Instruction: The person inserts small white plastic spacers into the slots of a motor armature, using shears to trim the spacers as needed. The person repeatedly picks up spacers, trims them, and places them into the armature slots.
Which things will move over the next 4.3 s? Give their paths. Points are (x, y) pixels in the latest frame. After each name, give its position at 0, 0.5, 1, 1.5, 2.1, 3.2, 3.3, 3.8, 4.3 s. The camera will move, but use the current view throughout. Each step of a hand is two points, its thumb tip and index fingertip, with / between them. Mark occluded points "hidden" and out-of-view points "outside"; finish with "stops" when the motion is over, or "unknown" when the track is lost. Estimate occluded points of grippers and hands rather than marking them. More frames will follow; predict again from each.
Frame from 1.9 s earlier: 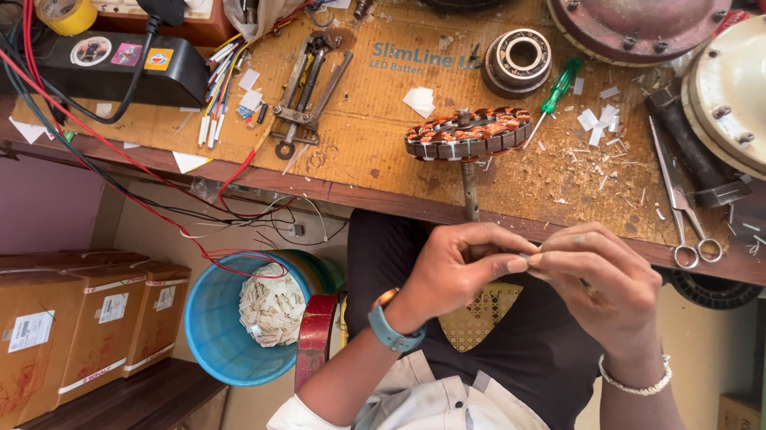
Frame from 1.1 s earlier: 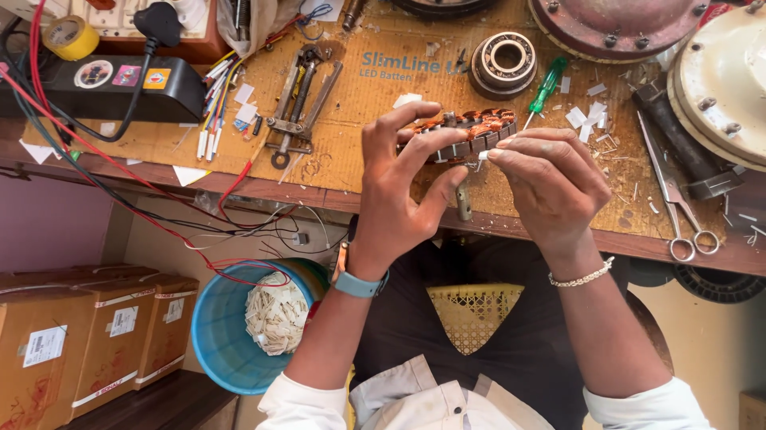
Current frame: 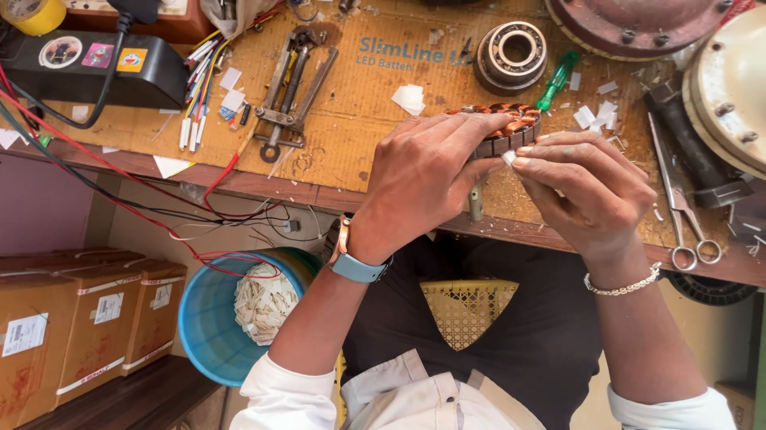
copper-wound motor armature: (481, 134) (484, 133) (489, 139) (474, 136) (470, 137) (461, 146) stops
small white plastic spacer: (509, 158) (509, 154) (512, 161) (487, 162) hidden hidden hidden hidden hidden
small white plastic spacer: hidden hidden hidden hidden hidden hidden (624, 146) (559, 254) (555, 277)
left hand: (494, 164)/(506, 111) (492, 160)/(508, 106) (499, 174)/(509, 114) (484, 170)/(465, 123) (489, 158)/(466, 128) (491, 191)/(444, 102) (486, 196)/(448, 116) (535, 266)/(538, 228) (540, 281)/(559, 274)
right hand: (518, 160)/(521, 159) (511, 154)/(510, 151) (510, 175)/(537, 122) (492, 165)/(505, 122) (494, 159)/(506, 122) (620, 145)/(644, 133) (618, 150)/(645, 142) (569, 258)/(575, 244) (556, 279)/(563, 265)

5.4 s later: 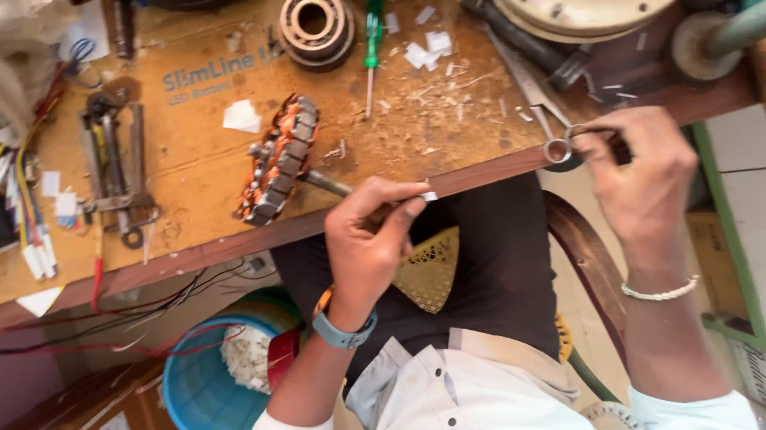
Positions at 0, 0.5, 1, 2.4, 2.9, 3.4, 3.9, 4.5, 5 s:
steel shears: (537, 98) (530, 122) (458, 240) (533, 109) (511, 97) stops
small white plastic spacer: (429, 196) (436, 194) (449, 192) (449, 191) (446, 206) (478, 190) (509, 173) (507, 200) (470, 233)
left hand: (418, 203)/(422, 190) (414, 199)/(418, 194) (423, 200)/(423, 196) (424, 217)/(414, 198) (415, 238)/(377, 147) (380, 236)/(375, 176) (384, 271)/(414, 252) (280, 252)/(268, 246) (294, 189)/(245, 157)
right hand: (578, 134)/(601, 126) (552, 187)/(577, 125) (463, 313)/(447, 276) (549, 161)/(565, 130) (467, 198)/(456, 167) (488, 211)/(478, 206) (555, 194)/(550, 191) (505, 202)/(494, 193) (471, 229)/(463, 220)

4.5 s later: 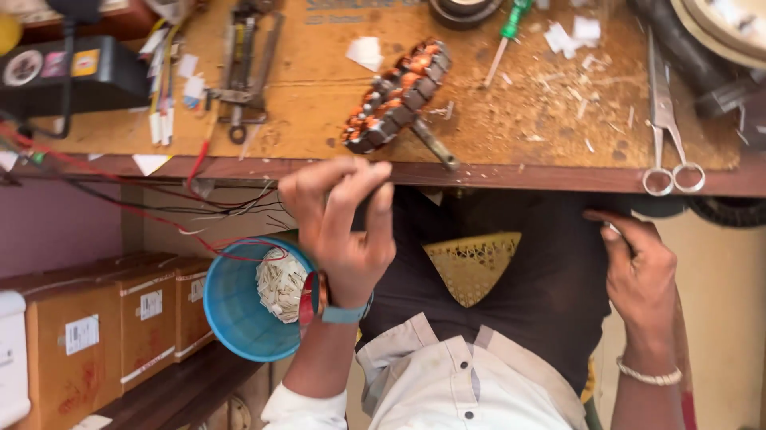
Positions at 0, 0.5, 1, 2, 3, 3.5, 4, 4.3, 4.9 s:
copper-wound motor armature: (396, 97) (394, 101) (396, 97) (394, 81) (392, 83) (385, 89) (396, 106) (400, 108) (400, 92)
small white plastic spacer: (610, 227) (561, 244) (521, 215) (404, 101) (414, 83) (403, 91) (406, 113) (410, 113) (413, 94)
left hand: (386, 185)/(381, 174) (420, 131)/(401, 80) (414, 115)/(407, 53) (416, 94)/(414, 34) (422, 98)/(413, 40) (402, 103)/(401, 44) (409, 128)/(409, 68) (416, 127)/(416, 68) (423, 107)/(412, 43)
right hand: (605, 228)/(596, 215) (561, 241)/(558, 228) (530, 205)/(534, 199) (426, 78)/(423, 82) (431, 81)/(429, 71) (422, 91)/(422, 76) (433, 117)/(421, 105) (439, 119)/(430, 109) (432, 101)/(421, 92)

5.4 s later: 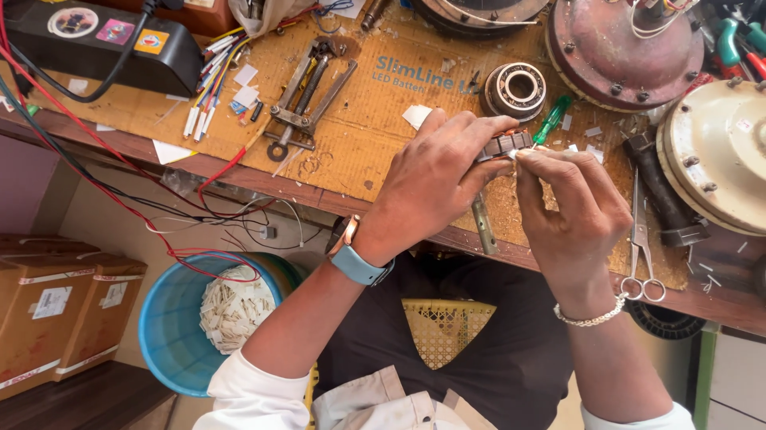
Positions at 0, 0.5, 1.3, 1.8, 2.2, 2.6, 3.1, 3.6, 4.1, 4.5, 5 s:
copper-wound motor armature: (481, 152) (495, 150) (502, 146) (492, 150) (494, 149) (495, 151) (473, 198) (464, 193) stops
small white plastic spacer: (513, 153) (536, 148) (541, 143) (528, 155) (527, 153) (527, 156) (486, 228) (473, 226) (476, 226) (479, 222) hidden
left hand: (504, 165)/(513, 116) (513, 157)/(514, 126) (519, 159)/(515, 132) (513, 171)/(526, 129) (508, 169)/(525, 128) (508, 174)/(524, 132) (482, 250)/(503, 185) (476, 235)/(458, 189) (481, 231)/(459, 190) (483, 229)/(461, 191) (484, 225)/(460, 191)
right hand: (521, 159)/(526, 155) (542, 159)/(548, 150) (542, 153)/(551, 144) (539, 168)/(540, 154) (535, 163)/(537, 154) (529, 170)/(534, 159) (480, 227)/(513, 183) (468, 233)/(491, 187) (472, 225)/(493, 184) (475, 223)/(491, 185) (478, 221)/(491, 187)

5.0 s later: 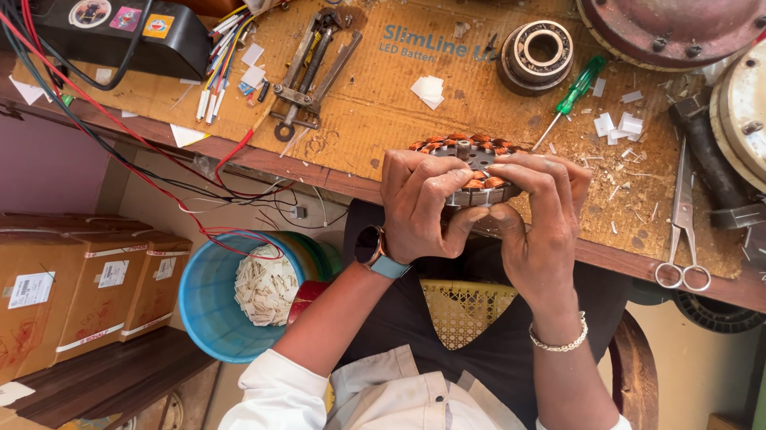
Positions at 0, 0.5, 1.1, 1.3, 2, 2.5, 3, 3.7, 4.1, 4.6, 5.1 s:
copper-wound motor armature: (469, 171) (471, 176) (483, 137) (487, 124) (462, 141) stops
small white plastic spacer: hidden hidden hidden hidden hidden hidden (555, 199) (519, 302) (523, 329) (561, 350) (578, 361)
left hand: (489, 209)/(465, 173) (489, 215)/(460, 177) (487, 169)/(476, 129) (486, 152)/(478, 111) (469, 183)/(466, 107) (432, 162)/(419, 136) (407, 188)/(401, 162) (514, 315)/(515, 290) (510, 330)/(513, 323) (555, 354)/(551, 352) (560, 358)/(570, 357)
right hand: (481, 205)/(498, 168) (479, 221)/(518, 160) (516, 143)/(515, 112) (517, 129)/(518, 100) (600, 176)/(606, 169) (602, 137)/(642, 90) (534, 252)/(564, 192) (527, 306)/(528, 296) (525, 333)/(529, 322) (562, 340)/(569, 345) (654, 338)/(679, 343)

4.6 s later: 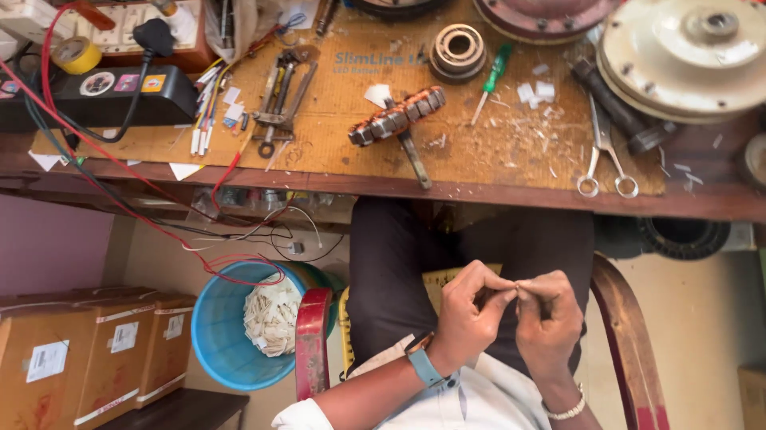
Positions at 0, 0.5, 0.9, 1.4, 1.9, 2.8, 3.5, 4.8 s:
steel shears: (602, 140) (602, 140) (592, 173) (603, 227) (481, 311) (554, 290) (622, 197) (579, 173)
small white plastic spacer: (517, 288) (527, 288) (485, 271) (472, 263) (464, 262) (463, 257) (462, 258) (480, 275)
left hand: (511, 291)/(506, 289) (515, 291)/(520, 287) (477, 276)/(482, 269) (464, 263)/(466, 260) (459, 262)/(461, 262) (463, 263)/(466, 253) (468, 265)/(467, 249) (479, 279)/(480, 264)
right hand: (520, 284)/(525, 285) (584, 256)/(603, 254) (590, 219)/(610, 197) (591, 271)/(622, 229) (479, 371)/(464, 333) (541, 331)/(537, 304) (630, 232)/(644, 205) (497, 275)/(516, 256)

